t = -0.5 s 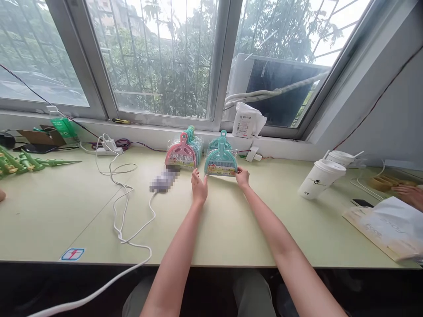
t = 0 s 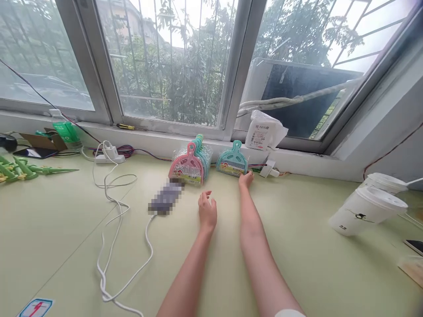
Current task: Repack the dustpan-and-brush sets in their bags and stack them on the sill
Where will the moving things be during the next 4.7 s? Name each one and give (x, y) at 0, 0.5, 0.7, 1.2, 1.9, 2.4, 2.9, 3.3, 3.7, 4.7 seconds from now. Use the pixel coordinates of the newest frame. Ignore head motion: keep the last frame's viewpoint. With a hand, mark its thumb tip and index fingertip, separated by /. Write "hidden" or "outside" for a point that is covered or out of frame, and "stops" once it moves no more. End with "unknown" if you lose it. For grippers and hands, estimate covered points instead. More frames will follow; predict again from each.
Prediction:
pink dustpan: (187, 167) (187, 167) (187, 167) (188, 168) (235, 196) (233, 208) (244, 204) (242, 208) (260, 202) (251, 225)
pink hand brush: (187, 169) (187, 169) (187, 169) (188, 170) (235, 199) (234, 211) (243, 206) (243, 210) (260, 205) (250, 229)
clear plastic bag: (187, 169) (187, 169) (187, 169) (188, 170) (235, 200) (234, 212) (243, 208) (233, 207) (195, 193) (194, 203)
colourful paper label strip: (186, 178) (186, 178) (186, 178) (185, 178) (238, 218) (252, 237) (271, 229) (273, 231) (294, 225) (403, 287)
left hand: (212, 200)/(212, 194) (212, 201)/(215, 196) (209, 200)/(212, 195) (202, 200)/(206, 195) (209, 187)/(224, 192) (227, 201)/(223, 192) (229, 199)/(230, 194) (211, 195)/(213, 195) (179, 194)/(163, 187) unknown
right hand: (241, 173)/(245, 170) (239, 171)/(249, 169) (238, 169)/(243, 166) (198, 175)/(202, 177) (252, 200)/(253, 205) (251, 221)/(248, 223) (251, 213)/(256, 211) (256, 215)/(257, 208) (269, 209)/(271, 204) (267, 208)/(261, 213)

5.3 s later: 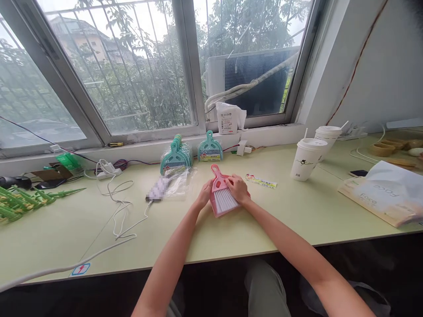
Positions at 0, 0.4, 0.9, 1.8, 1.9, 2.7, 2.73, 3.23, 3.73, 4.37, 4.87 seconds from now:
pink dustpan: (222, 195) (222, 193) (210, 179) (212, 195) (212, 195) (235, 199) (235, 200) (233, 196) (233, 194) (226, 185) (210, 183)
pink hand brush: (223, 194) (222, 192) (229, 186) (245, 193) (245, 193) (235, 198) (235, 199) (234, 196) (234, 194) (227, 188) (210, 183)
left hand: (214, 179)/(220, 181) (219, 187)/(220, 178) (206, 180)/(207, 171) (198, 186)/(199, 187) (198, 186)/(199, 187) (219, 193)/(220, 193) (218, 193)/(219, 190) (212, 194)/(220, 194) (212, 194)/(218, 197) (218, 184)/(211, 177) (208, 189)/(206, 179)
right hand: (226, 179)/(226, 185) (226, 177)/(227, 183) (230, 173)/(233, 177) (244, 181)/(248, 182) (242, 182)/(248, 182) (225, 191)/(225, 191) (225, 191)/(225, 191) (224, 192)/(223, 193) (226, 191)/(224, 193) (222, 180)/(222, 179) (242, 183)/(243, 179)

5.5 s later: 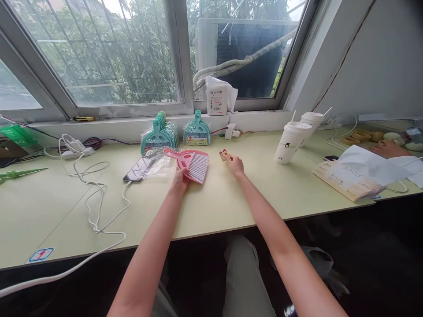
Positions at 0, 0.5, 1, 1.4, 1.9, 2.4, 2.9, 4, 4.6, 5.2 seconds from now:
pink dustpan: (191, 165) (193, 157) (200, 159) (205, 162) (206, 165) (204, 165) (205, 158) (206, 151) (206, 149) (190, 160)
pink hand brush: (192, 165) (192, 158) (200, 161) (205, 163) (206, 165) (204, 165) (205, 160) (206, 153) (206, 151) (190, 160)
clear plastic bag: (154, 166) (154, 166) (154, 166) (157, 164) (168, 158) (174, 153) (184, 145) (205, 151) (206, 153) (193, 160)
colourful paper label strip: (225, 156) (190, 166) (196, 170) (201, 168) (204, 169) (199, 169) (200, 165) (195, 156) (200, 153) (185, 166)
left hand: (191, 170)/(187, 160) (196, 169)/(191, 158) (203, 170)/(197, 155) (171, 170)/(167, 162) (177, 166)/(176, 160) (185, 162)/(181, 153) (185, 160)/(169, 151) (196, 158)/(199, 152) (204, 163)/(203, 155) (180, 165)/(183, 158)
right hand: (226, 155)/(225, 159) (196, 174)/(196, 160) (207, 164)/(207, 161) (214, 166)/(215, 161) (214, 167)/(215, 162) (211, 167)/(212, 161) (212, 163)/(216, 159) (213, 159)/(215, 156) (214, 158)/(215, 153) (228, 155)/(228, 147)

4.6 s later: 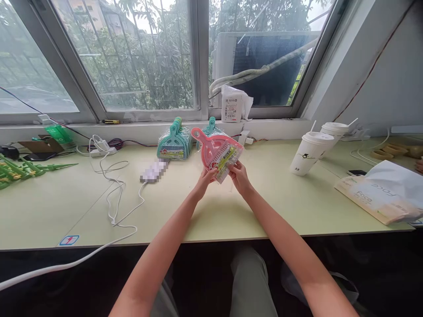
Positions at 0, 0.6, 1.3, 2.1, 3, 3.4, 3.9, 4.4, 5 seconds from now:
pink dustpan: (219, 154) (202, 163) (216, 169) (205, 143) (213, 139) (212, 138) (209, 137) stops
pink hand brush: (219, 156) (202, 163) (217, 171) (205, 143) (214, 140) (212, 139) (209, 139) (207, 139) (207, 136)
clear plastic bag: (220, 158) (206, 164) (217, 172) (204, 144) (212, 140) (212, 139) (208, 138) stops
colourful paper label strip: (225, 160) (209, 167) (219, 178) (205, 149) (213, 146) (212, 145) (208, 146) (206, 147) (203, 145)
left hand: (217, 168)/(216, 159) (193, 168)/(196, 161) (210, 178)/(211, 164) (197, 163)/(197, 160) (197, 165)/(201, 164) stops
right hand: (227, 164)/(228, 159) (241, 161)/(242, 153) (231, 170)/(234, 162) (214, 151)/(217, 149) (222, 145)/(226, 142) (221, 144)/(223, 143) (217, 142)/(227, 137) (202, 155)/(202, 145) (205, 148)/(205, 142)

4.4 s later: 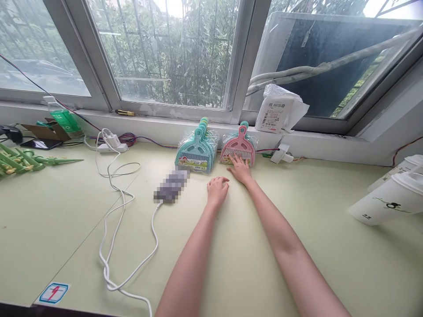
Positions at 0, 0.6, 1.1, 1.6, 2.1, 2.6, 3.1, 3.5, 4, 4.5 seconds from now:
teal dustpan: (195, 153) (195, 153) (195, 153) (195, 153) (195, 153) (195, 153) (200, 151) (256, 163) (244, 190) (253, 186)
teal hand brush: (195, 155) (195, 155) (195, 155) (195, 155) (195, 155) (195, 155) (200, 153) (256, 165) (245, 192) (253, 189)
clear plastic bag: (195, 155) (195, 155) (195, 155) (195, 155) (195, 155) (195, 155) (200, 153) (260, 167) (261, 207) (282, 210)
colourful paper label strip: (194, 164) (194, 164) (194, 164) (194, 164) (194, 164) (194, 164) (201, 162) (255, 173) (249, 204) (260, 202)
left hand: (226, 184)/(229, 182) (226, 184)/(229, 182) (225, 183)/(229, 182) (225, 184)/(229, 182) (224, 184)/(229, 183) (220, 181)/(226, 179) (211, 178)/(217, 177) (220, 168)/(230, 174) (233, 189)/(228, 182) (241, 192)/(236, 182)
right hand: (228, 167)/(229, 155) (232, 160)/(232, 151) (237, 158)/(234, 149) (238, 153)/(235, 148) (241, 155)/(237, 152) (216, 154)/(216, 161) (218, 157)/(217, 162) (273, 175)/(271, 178) (270, 196)/(262, 198) (264, 196)/(266, 195)

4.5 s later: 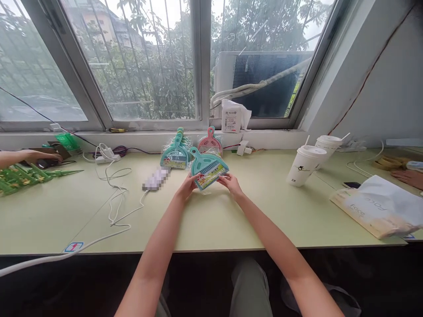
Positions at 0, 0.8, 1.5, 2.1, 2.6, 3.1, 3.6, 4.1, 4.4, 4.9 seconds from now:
teal dustpan: (208, 168) (209, 177) (220, 171) (211, 172) (222, 181) (220, 182) (212, 183) (216, 185) (232, 190) (226, 187)
teal hand brush: (208, 170) (209, 177) (220, 172) (211, 175) (222, 183) (240, 172) (251, 188) (241, 187) (231, 190) (226, 186)
clear plastic bag: (208, 171) (206, 176) (177, 178) (161, 178) stops
colourful paper label strip: (211, 177) (215, 180) (225, 174) (234, 169) (278, 179) stops
left hand: (200, 173)/(201, 169) (188, 168)/(190, 170) (166, 171)/(156, 166) (202, 173)/(203, 174) (212, 177)/(213, 178) (208, 177)/(210, 179) (197, 177)/(200, 176) (203, 180)/(202, 184) (216, 187)/(218, 182) (210, 183)/(217, 181)
right hand: (219, 175)/(222, 175) (220, 178)/(220, 172) (229, 174)/(230, 169) (236, 170)/(234, 173) (237, 168)/(234, 173) (240, 164)/(233, 166) (247, 177)/(251, 177) (238, 176)/(240, 175) (224, 185)/(226, 184) (216, 182)/(218, 182)

